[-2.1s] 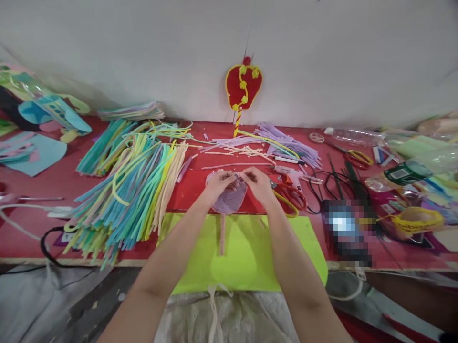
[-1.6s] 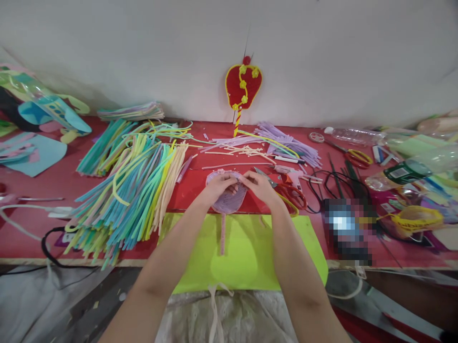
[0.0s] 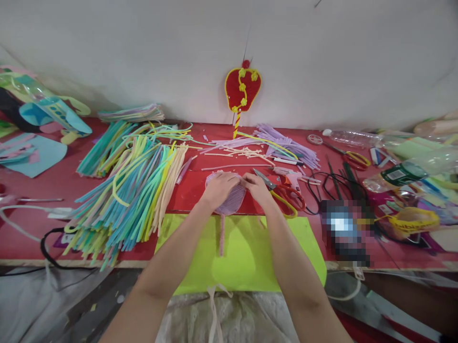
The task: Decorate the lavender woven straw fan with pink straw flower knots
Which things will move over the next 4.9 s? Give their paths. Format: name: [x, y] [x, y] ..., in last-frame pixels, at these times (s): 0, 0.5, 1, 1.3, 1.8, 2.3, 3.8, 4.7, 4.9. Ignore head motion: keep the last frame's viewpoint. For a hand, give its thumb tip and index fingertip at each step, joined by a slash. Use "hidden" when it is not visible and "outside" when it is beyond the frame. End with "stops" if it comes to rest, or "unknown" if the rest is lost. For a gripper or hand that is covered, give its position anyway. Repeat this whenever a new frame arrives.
small pink straw flower knot: [241, 178] [237, 170] [234, 175] stops
left hand: [237, 185]/[242, 183] [226, 171]/[227, 169] [231, 174]/[232, 185] [231, 177]/[231, 186] [230, 175]/[232, 182] [230, 179]/[233, 183] [231, 177]/[237, 175] [235, 177]/[232, 174] [235, 178]/[234, 175]
right hand: [238, 180]/[243, 186] [246, 170]/[246, 177] [237, 177]/[235, 181] [237, 178]/[235, 180] [237, 176]/[236, 179] [236, 178]/[236, 182] [237, 176]/[237, 181] [239, 175]/[235, 175] [238, 175]/[235, 175]

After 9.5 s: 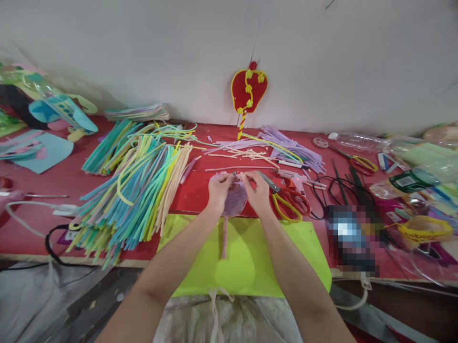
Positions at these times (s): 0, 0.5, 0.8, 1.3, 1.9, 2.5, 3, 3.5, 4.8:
left hand: [234, 174]/[237, 177] [235, 174]/[237, 175] [235, 175]/[237, 172] [237, 177]/[241, 171] [238, 180]/[247, 173] [242, 181]/[250, 174] [241, 177]/[241, 172] [242, 180]/[243, 176] [241, 180]/[241, 180]

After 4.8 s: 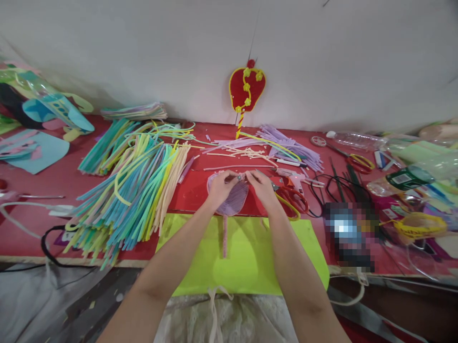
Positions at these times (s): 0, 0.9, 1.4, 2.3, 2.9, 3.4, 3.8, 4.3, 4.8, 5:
lavender woven fan with pink handle: [230, 195] [230, 195] [230, 195] [231, 196] [236, 189] [201, 188] [202, 194] [201, 194] [222, 192] [236, 196]
small pink straw flower knot: [244, 175] [242, 176] [241, 175] [254, 173] [253, 171] [265, 169] [265, 170] [266, 169] [271, 168] [271, 168]
left hand: [239, 178]/[239, 178] [239, 180]/[242, 180] [238, 178]/[239, 178] [221, 175]/[217, 176] [220, 170]/[222, 172] [228, 174]/[223, 179] [228, 172]/[225, 181] [228, 172]/[225, 181] [222, 166]/[225, 177] [222, 168]/[220, 178]
right hand: [247, 174]/[242, 178] [244, 175]/[244, 179] [245, 173]/[243, 175] [258, 168]/[256, 172] [250, 172]/[249, 173] [263, 168]/[258, 168] [264, 169]/[262, 170] [265, 169]/[265, 172] [267, 168]/[265, 168] [272, 166]/[268, 167]

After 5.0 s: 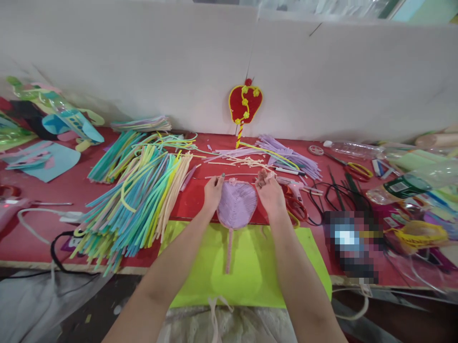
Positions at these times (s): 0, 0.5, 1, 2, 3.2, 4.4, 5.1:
small pink straw flower knot: [269, 176] [258, 179] [242, 183] [240, 183] [238, 183] [240, 187] [238, 188]
left hand: [222, 176]/[221, 186] [225, 184]/[219, 191] [240, 188]/[241, 189] [238, 188]/[240, 188] [236, 186]/[238, 188] [231, 192]/[234, 187] [233, 193]/[237, 191]
right hand: [270, 174]/[267, 176] [261, 175]/[259, 180] [244, 182]/[243, 182] [242, 184]/[241, 185] [239, 186]/[240, 186] [243, 187]/[244, 187] [243, 191]/[240, 188]

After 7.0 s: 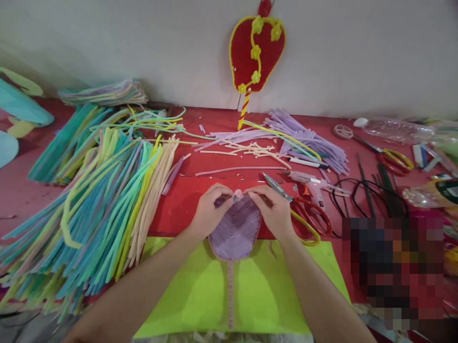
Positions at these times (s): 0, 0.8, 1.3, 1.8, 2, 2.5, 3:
right hand: [250, 195]/[244, 193] [244, 199]/[242, 198] stops

